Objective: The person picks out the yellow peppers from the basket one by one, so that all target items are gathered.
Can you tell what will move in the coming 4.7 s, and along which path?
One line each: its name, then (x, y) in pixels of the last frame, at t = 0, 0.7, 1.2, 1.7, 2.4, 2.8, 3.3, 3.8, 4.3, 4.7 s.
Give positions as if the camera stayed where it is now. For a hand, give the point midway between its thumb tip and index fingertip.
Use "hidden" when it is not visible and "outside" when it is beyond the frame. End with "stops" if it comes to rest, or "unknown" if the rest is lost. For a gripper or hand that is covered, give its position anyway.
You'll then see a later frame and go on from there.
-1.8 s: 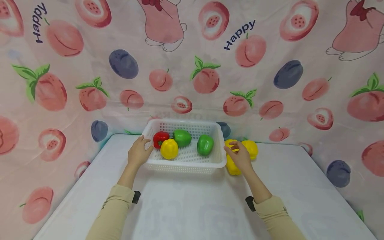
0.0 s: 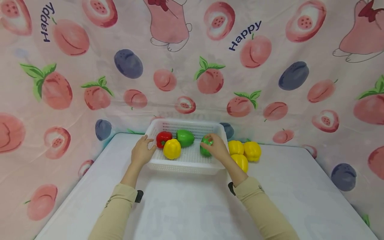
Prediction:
right hand: (203, 140) (192, 134) (184, 132) (175, 135) (174, 142) (171, 144) (173, 146) stops

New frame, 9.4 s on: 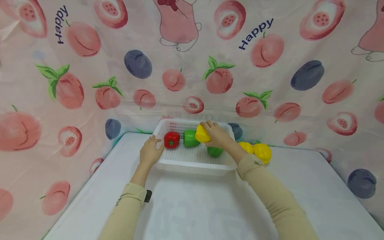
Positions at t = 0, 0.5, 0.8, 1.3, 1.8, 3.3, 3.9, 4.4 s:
yellow bell pepper: (203, 134) (207, 134) (210, 133) (217, 134) (225, 137) (259, 148) (267, 150) (268, 153)
right hand: (203, 134) (206, 132) (209, 131) (217, 131) (224, 134) (259, 146) (266, 148) (267, 151)

